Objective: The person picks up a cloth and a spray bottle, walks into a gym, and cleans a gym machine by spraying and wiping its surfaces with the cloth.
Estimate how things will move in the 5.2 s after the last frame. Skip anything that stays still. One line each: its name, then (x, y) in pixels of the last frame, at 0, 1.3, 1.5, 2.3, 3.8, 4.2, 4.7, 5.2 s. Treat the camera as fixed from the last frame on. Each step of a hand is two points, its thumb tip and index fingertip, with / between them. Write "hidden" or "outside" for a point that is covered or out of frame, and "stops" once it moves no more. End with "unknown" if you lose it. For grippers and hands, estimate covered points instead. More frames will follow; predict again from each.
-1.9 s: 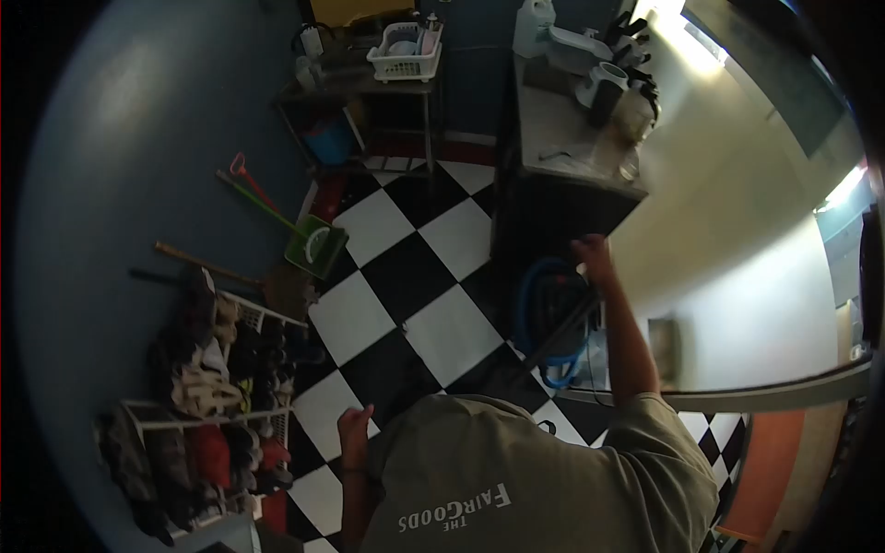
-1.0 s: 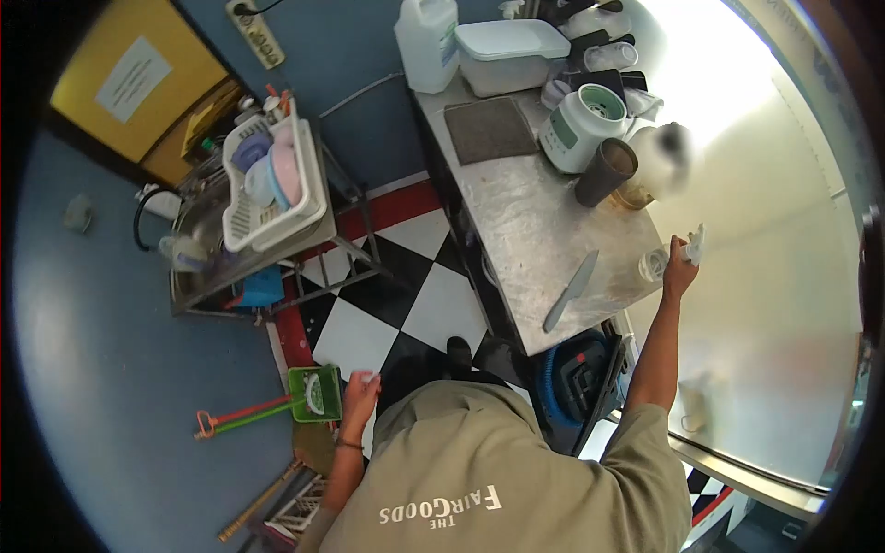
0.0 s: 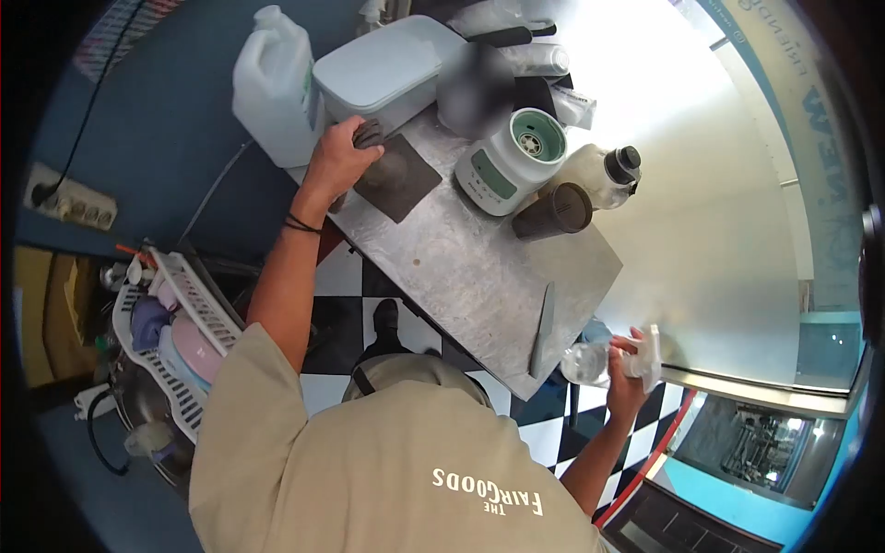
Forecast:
clear spray bottle with white trigger: (603, 362) outside outside (170, 529) outside (683, 529) (696, 511) (747, 470)
gray cleaning cloth: (389, 173) outside (251, 549) (210, 551) (647, 544) (691, 501) (727, 476) (750, 449)
left hand: (375, 141)/(365, 129) outside/(216, 542) (226, 544)/(223, 527) (197, 550)/(186, 534) outside/(649, 551) (687, 509)/(694, 506) (725, 483)/(728, 481) (748, 456)/(750, 454)
right hand: (611, 349)/(630, 330) outside outside (181, 518)/(169, 510) outside/(638, 545) (676, 524)/(677, 521) (689, 508)/(688, 509) (743, 469)/(744, 469)

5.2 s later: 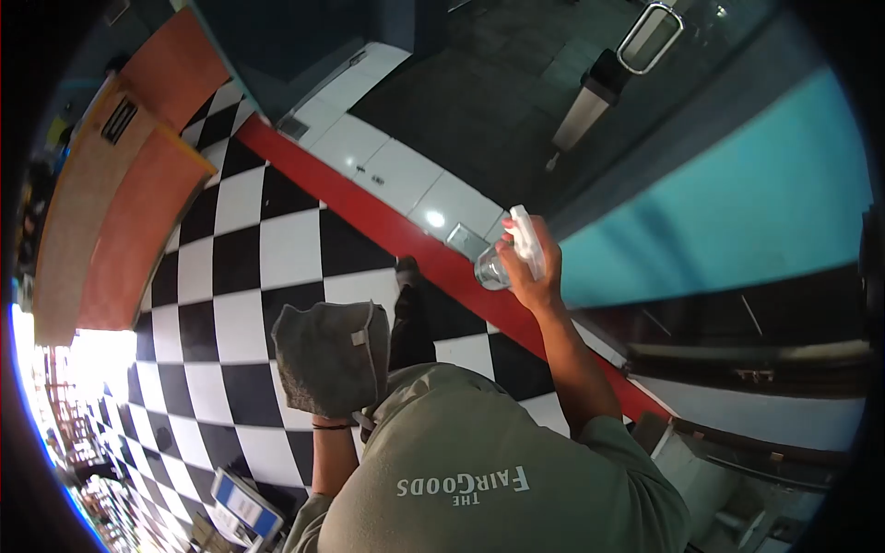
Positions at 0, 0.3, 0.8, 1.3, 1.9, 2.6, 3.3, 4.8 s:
clear spray bottle with white trigger: (503, 257) (521, 146) (523, 69) (523, 29) outside outside outside outside
gray cleaning cloth: (332, 358) (378, 69) outside outside outside outside outside outside
left hand: (377, 338)/(365, 318) (406, 67)/(403, 58) outside outside outside outside outside outside
right hand: (503, 246)/(509, 224) (521, 136)/(525, 133) (521, 63)/(526, 64) (520, 26)/(525, 27) outside outside outside outside

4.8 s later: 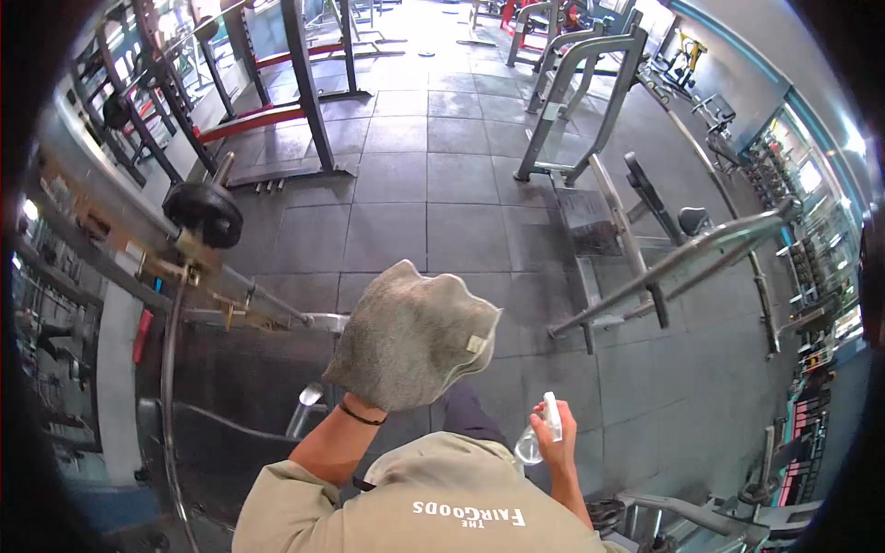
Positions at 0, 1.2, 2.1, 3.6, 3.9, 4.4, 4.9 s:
clear spray bottle with white trigger: (538, 434) hidden (481, 1) outside outside stops
gray cleaning cloth: (412, 336) (423, 16) outside outside stops
left hand: (470, 339)/(463, 325) (434, 18)/(431, 17) outside outside outside stops
right hand: (533, 416)/(542, 405) outside (481, 1)/outside outside outside stops

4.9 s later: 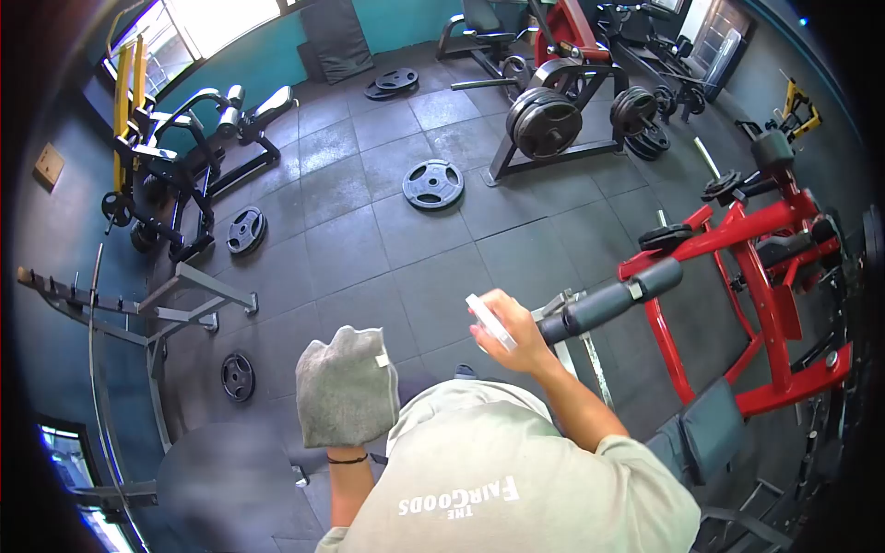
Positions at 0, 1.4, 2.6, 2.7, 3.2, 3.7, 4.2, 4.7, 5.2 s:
clear spray bottle with white trigger: (489, 324) (626, 80) (619, 54) (623, 58) (618, 64) (606, 44) (593, 17) outside outside
gray cleaning cloth: (347, 387) (572, 50) (596, 34) (600, 36) (588, 33) (579, 30) (584, 29) (592, 31) (602, 10)
left hand: (382, 367)/(377, 362) (589, 59)/(589, 54) (601, 38)/(597, 36) (605, 41)/(601, 38) (595, 37)/(591, 35) (589, 36)/(585, 32) (589, 32)/(584, 28) (595, 33)/(588, 30) (599, 7)/(595, 10)
right hand: (477, 330)/(478, 311) (623, 77)/(626, 76) (612, 50)/(613, 49) (615, 54)/(616, 53) (611, 59)/(611, 59) (599, 36)/(600, 36) (585, 7)/(584, 8) outside outside

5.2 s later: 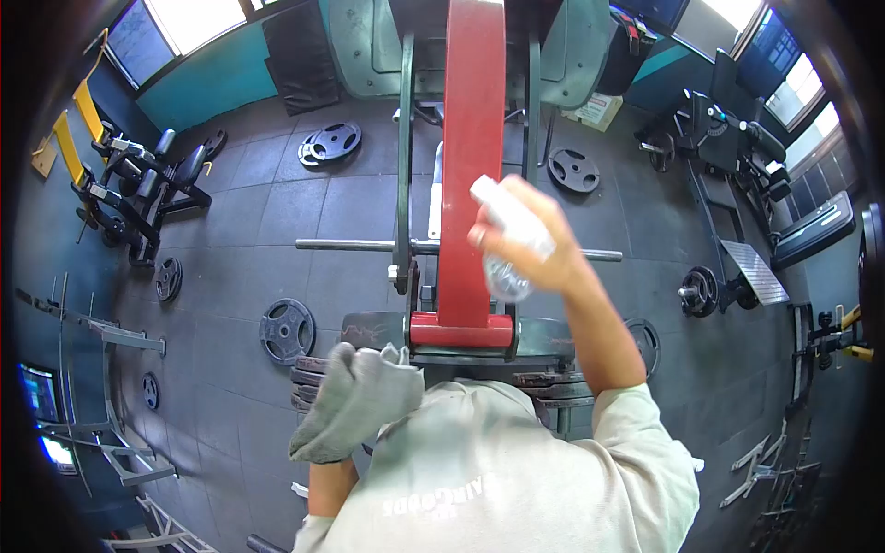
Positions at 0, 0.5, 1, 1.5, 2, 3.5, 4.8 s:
clear spray bottle with white trigger: (509, 252) (459, 343) (371, 338) (371, 346) (342, 390) (350, 364) (370, 319)
gray cleaning cloth: (355, 400) (445, 432) (385, 404) (394, 409) (576, 213) (453, 265) (459, 2)
left hand: (362, 369)/(372, 349) (461, 420)/(478, 363) (383, 343)/(370, 319) (379, 350)/(370, 320) (327, 384)/(309, 358) (361, 382)/(352, 376) (379, 317)/(337, 298)
right hand: (473, 239)/(483, 216) (413, 390)/(436, 310) (426, 435)/(430, 340) (414, 448)/(401, 419) (563, 200)/(579, 176) (464, 285)/(455, 251) (461, 13)/outside

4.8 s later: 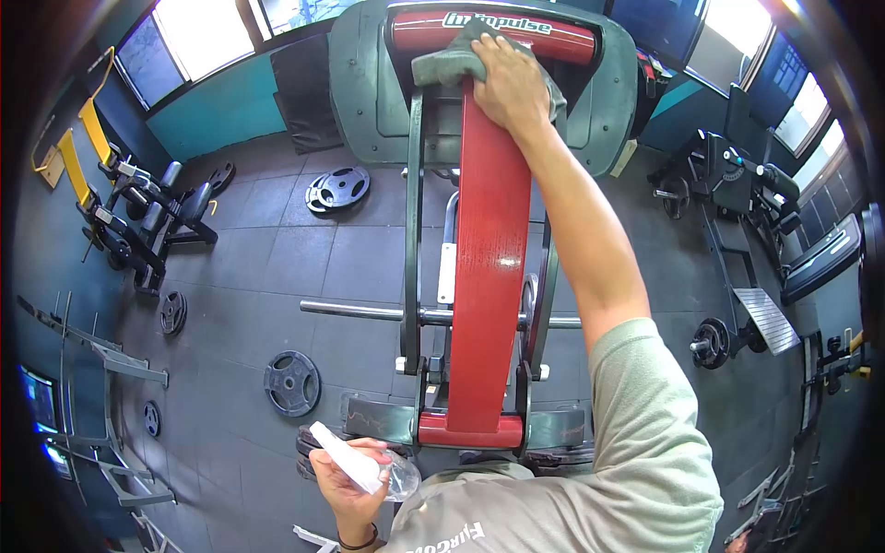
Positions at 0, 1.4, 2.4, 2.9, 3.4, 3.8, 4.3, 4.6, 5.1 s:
clear spray bottle with white trigger: (379, 473) (325, 457) (299, 447) (302, 447) (322, 438) (326, 440) (341, 430) (304, 444) (294, 437)
gray cleaning cloth: (477, 66) (417, 52) (449, 33) (558, 40) (559, 43) (567, 46) (517, 28) (561, 46) outside
left hand: (388, 469)/(345, 451) (338, 457)/(298, 438) (309, 443)/(276, 424) (310, 441)/(276, 424) (325, 435)/(293, 413) (328, 435)/(296, 416) (344, 423)/(311, 403) (304, 439)/(274, 422) (299, 437)/(262, 419)
right hand: (479, 81)/(478, 43) (424, 51)/(424, 27) (466, 13)/(472, 10) (584, 24)/(587, 17) (577, 36)/(581, 35) (580, 38)/(585, 36) (541, 32)/(546, 29) (583, 52)/(588, 33) outside

